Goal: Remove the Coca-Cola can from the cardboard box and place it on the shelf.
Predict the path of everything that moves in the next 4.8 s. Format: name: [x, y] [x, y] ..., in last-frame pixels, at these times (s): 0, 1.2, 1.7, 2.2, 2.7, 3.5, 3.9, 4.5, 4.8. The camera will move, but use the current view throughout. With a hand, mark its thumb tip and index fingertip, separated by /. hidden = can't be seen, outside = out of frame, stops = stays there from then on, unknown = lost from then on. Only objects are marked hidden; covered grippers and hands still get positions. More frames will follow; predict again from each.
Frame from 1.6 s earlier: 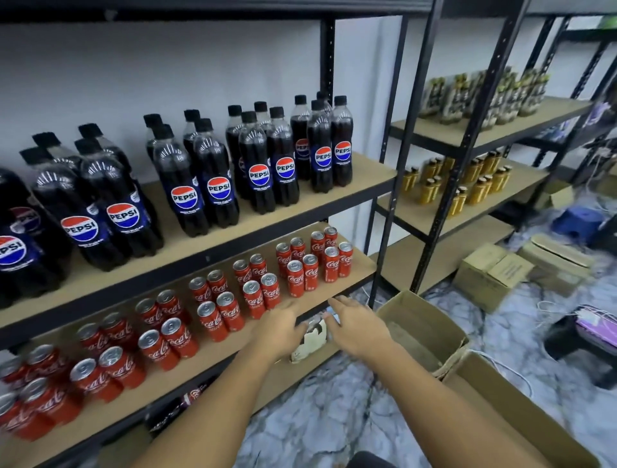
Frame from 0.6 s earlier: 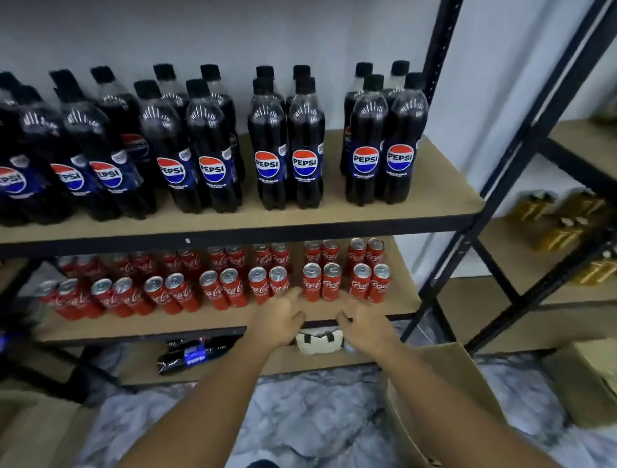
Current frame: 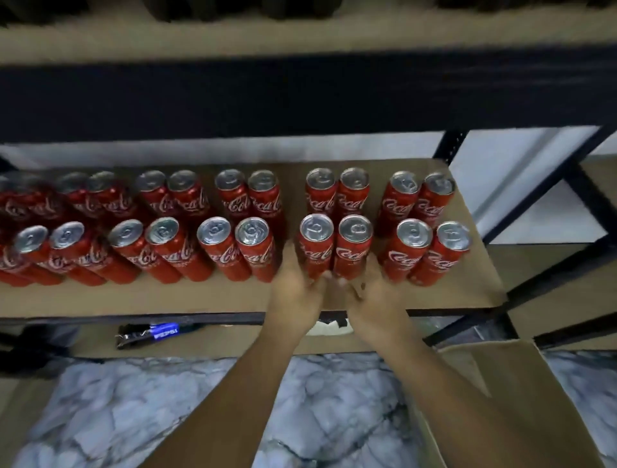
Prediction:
left hand: [328, 271]/[305, 233] [317, 285]/[297, 248] [321, 196]/[320, 163] [318, 192]/[320, 173] [331, 195]/[329, 171] [418, 257]/[422, 226] [419, 253]/[420, 227] [412, 196]/[406, 174] [408, 191]/[400, 171]
right hand: [339, 276]/[353, 247] [342, 286]/[360, 255] [352, 195]/[352, 175] [341, 195]/[342, 168] [359, 188]/[362, 167] [460, 254]/[446, 224] [444, 243]/[442, 210] [440, 185]/[440, 183] [435, 184]/[440, 179]

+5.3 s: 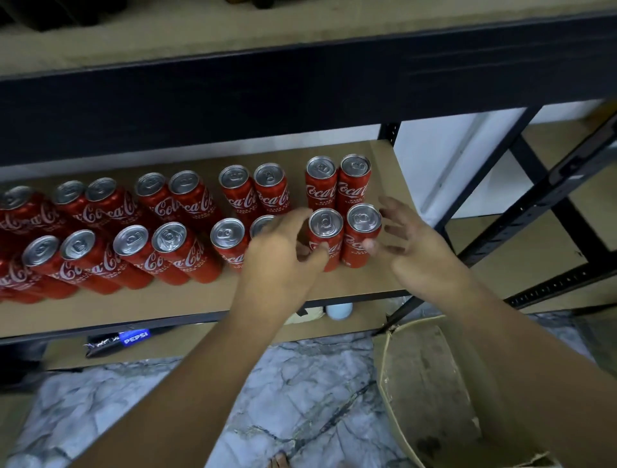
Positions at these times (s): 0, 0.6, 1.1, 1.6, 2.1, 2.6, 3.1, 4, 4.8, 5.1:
red Coca-Cola can: [263, 231] [263, 231] [263, 231] [263, 231] [268, 244] stops
left hand: [325, 244]/[319, 211] [328, 250]/[310, 229] [321, 276]/[300, 244] [204, 329]/[192, 282] [242, 263]/[220, 223] [236, 255]/[218, 219] [178, 333]/[171, 292] [34, 384]/[47, 306] [137, 255]/[131, 225] [139, 256]/[132, 224]
right hand: [361, 241]/[373, 197] [355, 256]/[361, 228] [363, 265]/[369, 250] [270, 321]/[270, 270] [257, 255]/[278, 228] [249, 248]/[280, 220] [228, 338]/[240, 297] [53, 420]/[94, 348] [165, 254]/[172, 227] [158, 250]/[172, 226]

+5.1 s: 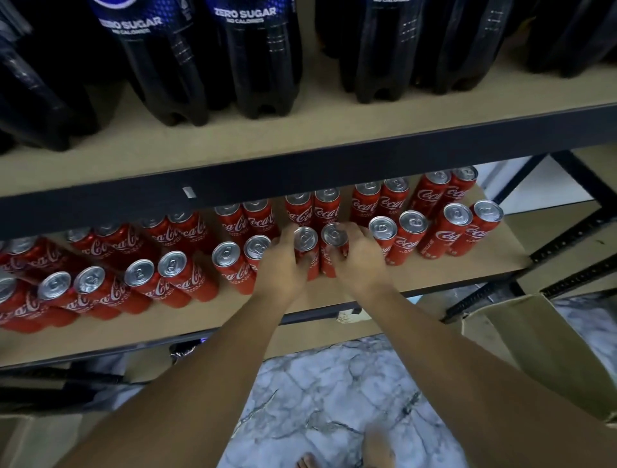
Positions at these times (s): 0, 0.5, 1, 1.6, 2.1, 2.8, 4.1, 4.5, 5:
red Coca-Cola can: [77, 294] [77, 294] [77, 294] [77, 294] [77, 294] [77, 294] [45, 304] [88, 292] [79, 292]
red Coca-Cola can: [111, 290] [111, 290] [111, 290] [111, 290] [111, 290] [111, 290] [59, 304] [108, 287] [109, 286]
left hand: [310, 254]/[301, 228] [256, 289]/[246, 258] [234, 272]/[223, 246] [204, 292]/[191, 252] [149, 297]/[131, 256] [144, 289]/[135, 250] outside [62, 311]/[55, 272] [58, 301]/[58, 263]
right hand: [333, 247]/[337, 228] [295, 268]/[292, 249] [252, 267]/[252, 230] [234, 277]/[235, 242] [156, 285]/[166, 242] [160, 286]/[169, 244] [2, 361]/[34, 317] [71, 303]/[92, 262] [76, 295]/[96, 260]

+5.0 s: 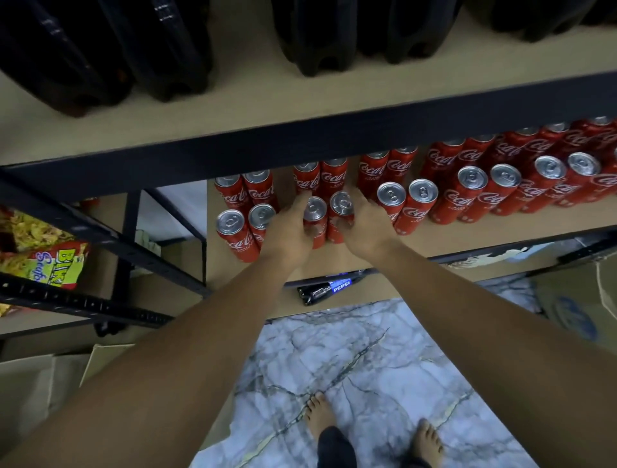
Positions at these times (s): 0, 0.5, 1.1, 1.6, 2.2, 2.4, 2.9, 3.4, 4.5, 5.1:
left hand: [317, 226]/[310, 190] [276, 267]/[272, 229] [243, 231]/[233, 212] [242, 226]/[235, 210] [281, 274]/[267, 233] [330, 296]/[310, 251] [416, 332]/[384, 276] [326, 237]/[303, 197] [374, 216]/[361, 183] [401, 206]/[397, 183]
right hand: [337, 220]/[344, 188] [305, 264]/[304, 228] [254, 232]/[263, 199] [254, 233]/[262, 199] [333, 258]/[335, 227] [386, 286]/[382, 249] [470, 334]/[454, 272] [352, 230]/[366, 195] [419, 208]/[422, 194] [419, 199]/[428, 179]

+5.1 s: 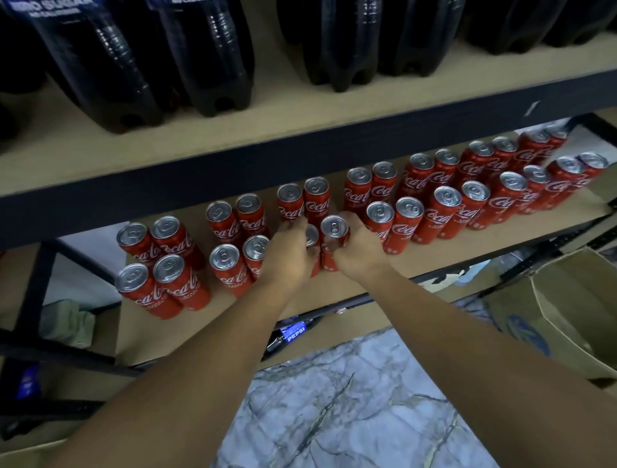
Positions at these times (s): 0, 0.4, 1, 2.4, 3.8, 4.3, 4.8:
left hand: [314, 247]/[309, 224] [315, 250]/[301, 217] [318, 275]/[299, 255] [409, 257]/[389, 231] [432, 286]/[398, 243] [530, 284]/[494, 226] [499, 224]/[474, 192]
right hand: [330, 237]/[338, 217] [336, 246]/[339, 217] [328, 268]/[338, 243] [429, 258]/[427, 238] [476, 278]/[456, 240] [592, 279]/[568, 230] [527, 195]/[512, 178]

